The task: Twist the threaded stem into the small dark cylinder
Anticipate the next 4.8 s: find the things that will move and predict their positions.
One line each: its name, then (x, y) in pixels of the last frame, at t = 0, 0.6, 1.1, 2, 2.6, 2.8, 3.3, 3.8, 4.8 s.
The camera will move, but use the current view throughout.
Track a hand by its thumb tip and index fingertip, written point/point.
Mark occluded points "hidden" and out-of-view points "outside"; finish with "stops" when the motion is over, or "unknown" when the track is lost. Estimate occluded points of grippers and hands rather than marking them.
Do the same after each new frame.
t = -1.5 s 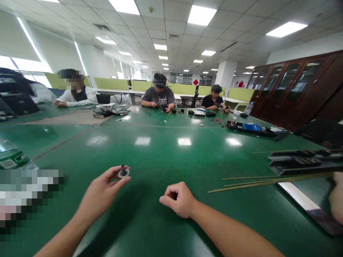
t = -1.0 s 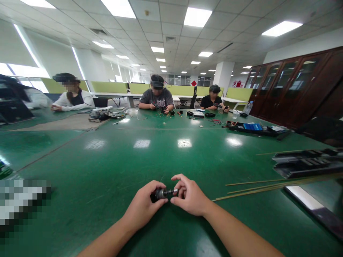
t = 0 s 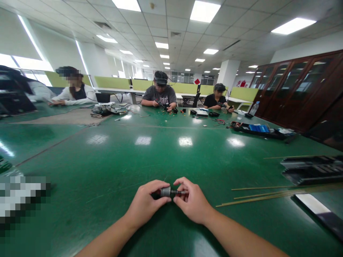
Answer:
right hand: (177, 199)/(175, 186) (174, 197)/(172, 195) (173, 198)/(172, 196) stops

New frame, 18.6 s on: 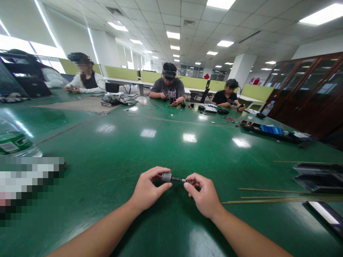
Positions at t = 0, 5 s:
small dark cylinder with threaded stem: (169, 178) (160, 177)
left hand: (170, 183)/(170, 172) (165, 182)/(162, 168)

